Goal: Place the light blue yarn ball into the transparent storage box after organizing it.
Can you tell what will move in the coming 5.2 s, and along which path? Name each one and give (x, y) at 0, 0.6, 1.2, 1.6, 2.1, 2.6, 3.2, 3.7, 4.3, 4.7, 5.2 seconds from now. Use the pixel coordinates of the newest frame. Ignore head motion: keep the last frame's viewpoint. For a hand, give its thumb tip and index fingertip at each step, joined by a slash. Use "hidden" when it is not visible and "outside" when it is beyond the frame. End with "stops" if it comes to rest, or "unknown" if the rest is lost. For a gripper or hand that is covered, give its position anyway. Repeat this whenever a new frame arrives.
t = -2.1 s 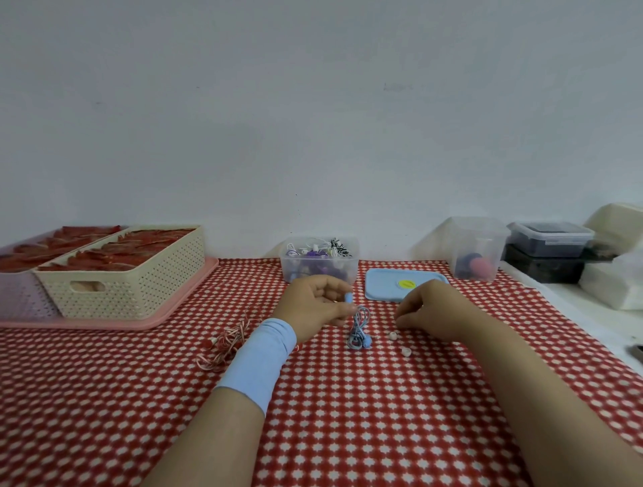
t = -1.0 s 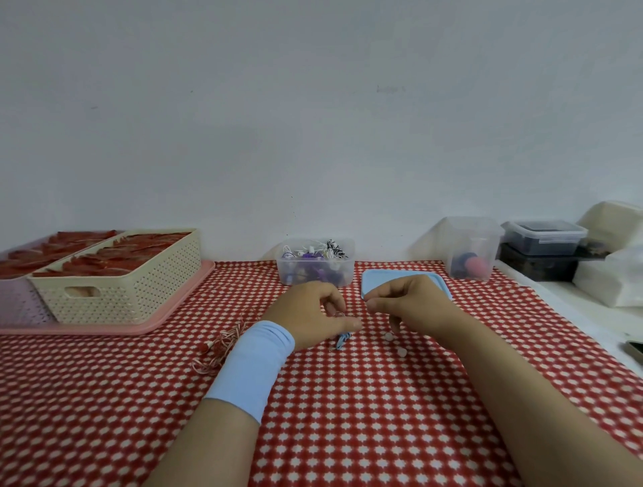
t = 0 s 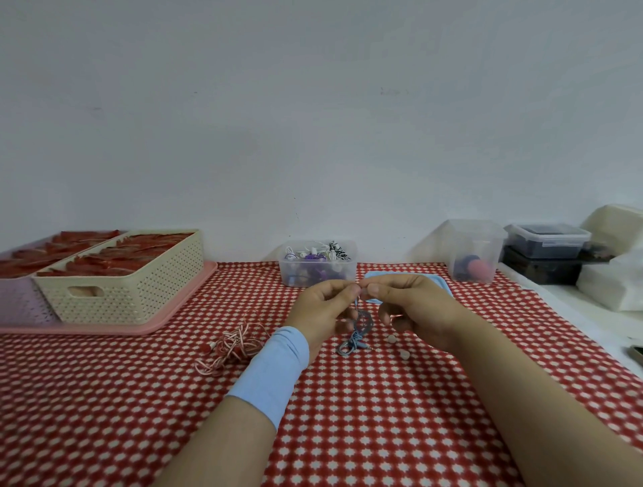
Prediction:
light blue corded earphones: (356, 331) (356, 331) (356, 333) (359, 335) (359, 332) (363, 331) (364, 334) (362, 335) (366, 332) (360, 330) (343, 318)
left hand: (357, 288)/(363, 286) (354, 291)/(363, 281) (356, 296)/(367, 293) (359, 301)/(370, 298) (356, 299)/(363, 295) (359, 304)/(360, 295) (362, 305)/(368, 296) (359, 309)/(364, 302) (362, 309)/(365, 284) (342, 306)/(344, 296) (336, 306)/(336, 291)
right hand: (369, 290)/(355, 288) (368, 285)/(357, 283) (368, 293)/(356, 291) (368, 297)/(356, 298) (366, 293)/(358, 293) (366, 297)/(362, 294) (371, 300)/(362, 302) (366, 306)/(359, 306) (368, 290)/(366, 292) (355, 316)/(360, 321) (335, 320)/(361, 329)

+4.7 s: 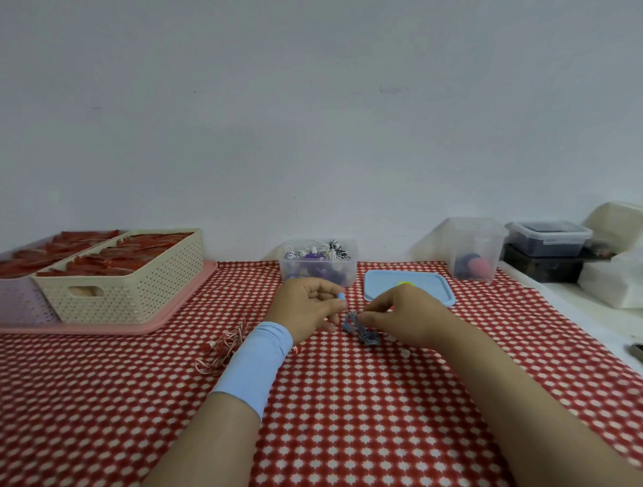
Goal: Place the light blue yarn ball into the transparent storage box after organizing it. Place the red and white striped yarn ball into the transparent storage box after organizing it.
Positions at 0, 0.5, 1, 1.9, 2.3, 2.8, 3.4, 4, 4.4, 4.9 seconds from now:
light blue corded earphones: (360, 328) (344, 316) (326, 273) (305, 250) stops
red and white corded earphones: (222, 348) (222, 348) (222, 348) (222, 348) (222, 348) (182, 328) (304, 309) (304, 314) stops
left hand: (342, 305)/(343, 295) (336, 305)/(336, 290) (311, 263)/(318, 253) (294, 251)/(300, 245) (270, 264)/(279, 261) (247, 342)/(250, 326) (316, 309)/(313, 306) (295, 325)/(291, 324) (290, 329)/(293, 327) (288, 272)/(289, 288)
right hand: (355, 314)/(360, 320) (335, 319)/(361, 328) (329, 276)/(361, 286) (317, 249)/(310, 253) (286, 270)/(275, 275) (253, 335)/(258, 330) (351, 301)/(347, 293) (370, 315)/(362, 319) (362, 317)/(346, 313) (349, 307)/(346, 310)

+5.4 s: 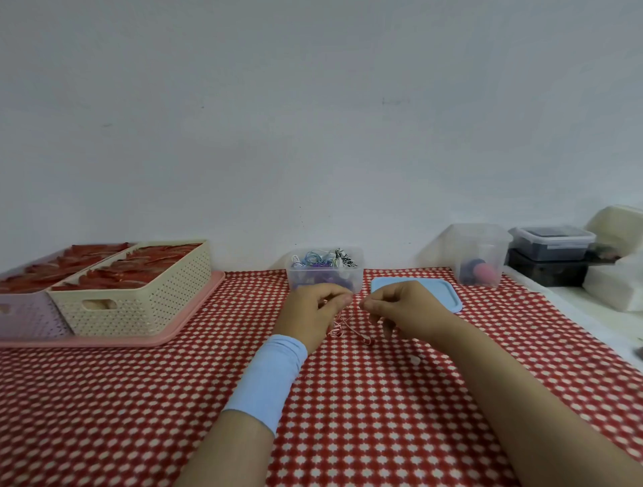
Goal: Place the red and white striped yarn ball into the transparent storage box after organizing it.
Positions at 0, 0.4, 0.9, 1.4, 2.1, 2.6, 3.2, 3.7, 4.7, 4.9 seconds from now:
red and white corded earphones: (340, 328) (348, 325) (356, 330) stops
left hand: (347, 292)/(352, 294) (344, 297)/(353, 285) (351, 301)/(362, 293) (356, 304)/(366, 301) (356, 305)/(368, 305) (357, 298)/(368, 295) (356, 307)/(367, 305) (360, 311)/(371, 309) (356, 308)/(361, 302) (355, 307)/(362, 302)
right hand: (366, 302)/(367, 314) (371, 303)/(361, 303) (365, 296)/(354, 296) (365, 300)/(354, 297) (366, 299)/(351, 300) (365, 291)/(358, 287) (368, 304)/(357, 303) (371, 305)/(360, 306) stops

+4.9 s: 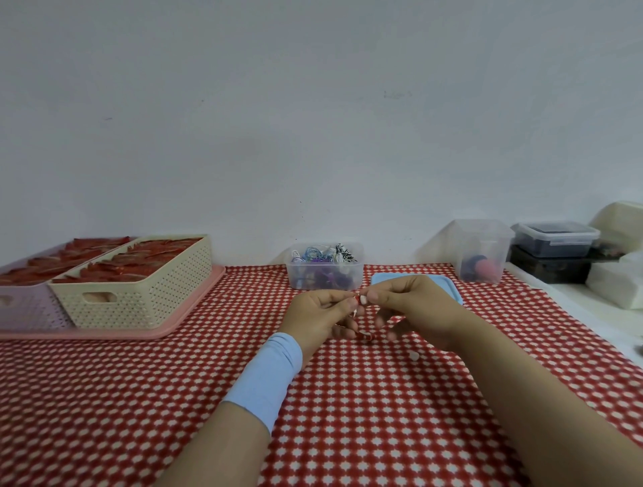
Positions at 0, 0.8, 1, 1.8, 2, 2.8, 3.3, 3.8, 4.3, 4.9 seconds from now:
red and white corded earphones: (359, 323) (359, 323) (359, 321) (362, 325) (360, 324) (360, 325) (361, 325) (347, 324) (351, 329) (358, 343)
small white ear tip: (364, 299) (361, 298) (359, 294) (365, 306) (365, 306) (363, 305) (353, 300) (343, 295) hidden hidden
left hand: (354, 302)/(361, 297) (355, 301)/(365, 304) (355, 297)/(364, 298) (361, 311)/(369, 310) (357, 307)/(364, 308) (358, 303)/(363, 308) (360, 306)/(366, 306) (347, 302)/(349, 294) (351, 315)/(350, 307) (373, 323)/(365, 326)
right hand: (368, 295)/(360, 301) (362, 290)/(358, 304) (362, 287)/(357, 296) (366, 307)/(362, 310) (365, 302)/(359, 302) (362, 307)/(358, 297) (363, 306)/(356, 305) (399, 368)/(397, 356) (406, 356)/(401, 352) (391, 329)/(387, 331)

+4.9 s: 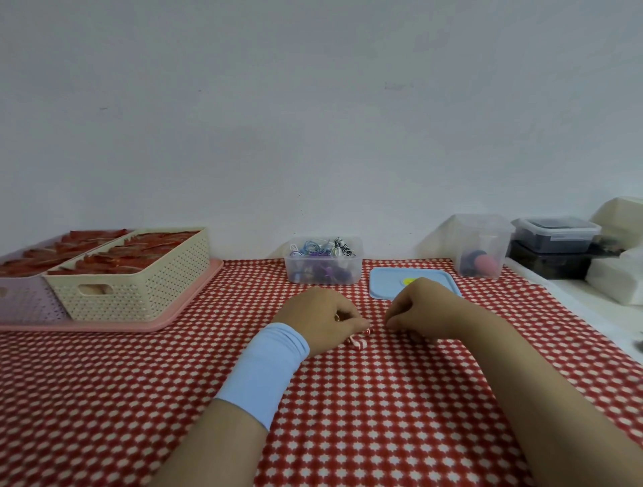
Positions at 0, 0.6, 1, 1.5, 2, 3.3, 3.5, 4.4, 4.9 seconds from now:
left hand: (371, 317)/(363, 320) (365, 305)/(370, 298) (359, 293)/(368, 282) (359, 296)/(368, 294) (358, 290)/(368, 288) (358, 295)/(365, 296) (359, 298)/(366, 297) (359, 294)/(362, 294) (360, 301)/(368, 301)
right hand: (389, 323)/(385, 326) (379, 304)/(376, 309) (373, 287)/(362, 289) (369, 291)/(359, 293) (370, 284)/(360, 281) (368, 292)/(360, 291) (369, 296)/(363, 294) (364, 296)/(361, 288) (367, 294)/(356, 296)

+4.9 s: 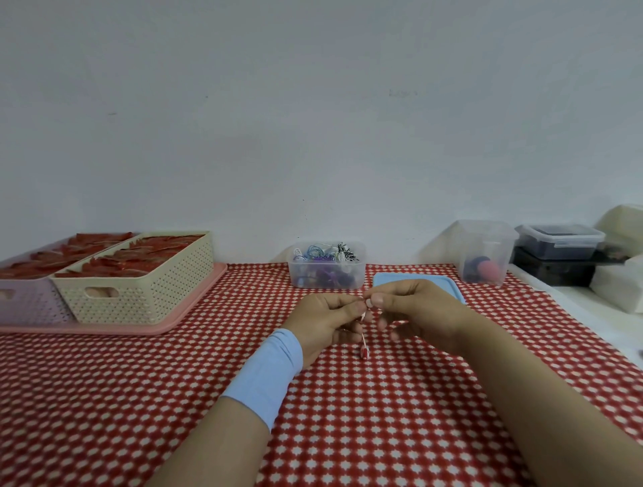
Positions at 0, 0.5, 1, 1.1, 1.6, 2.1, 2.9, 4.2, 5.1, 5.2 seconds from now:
red and white corded earphones: (363, 331) (364, 332) (361, 332) (360, 329) (337, 322) (343, 319) (338, 320) (332, 249) stops
small white ear tip: (369, 302) (369, 307) (364, 303) (362, 296) (331, 283) (336, 299) (342, 305) hidden hidden hidden
left hand: (364, 307)/(372, 307) (363, 311)/(371, 314) (359, 308)/(368, 309) (357, 301)/(365, 299) (332, 293)/(334, 274) (339, 315)/(341, 294) (343, 314)/(338, 277) (312, 236)/(317, 229) (328, 254)/(325, 240) (326, 254)/(323, 242)
right hand: (371, 300)/(360, 301) (368, 304)/(361, 311) (365, 300)/(357, 305) (369, 289)/(360, 290) (350, 350)/(357, 344) (366, 338)/(361, 322) (371, 322)/(370, 316) (359, 245)/(342, 232) (335, 253)/(332, 253) (335, 253)/(335, 253)

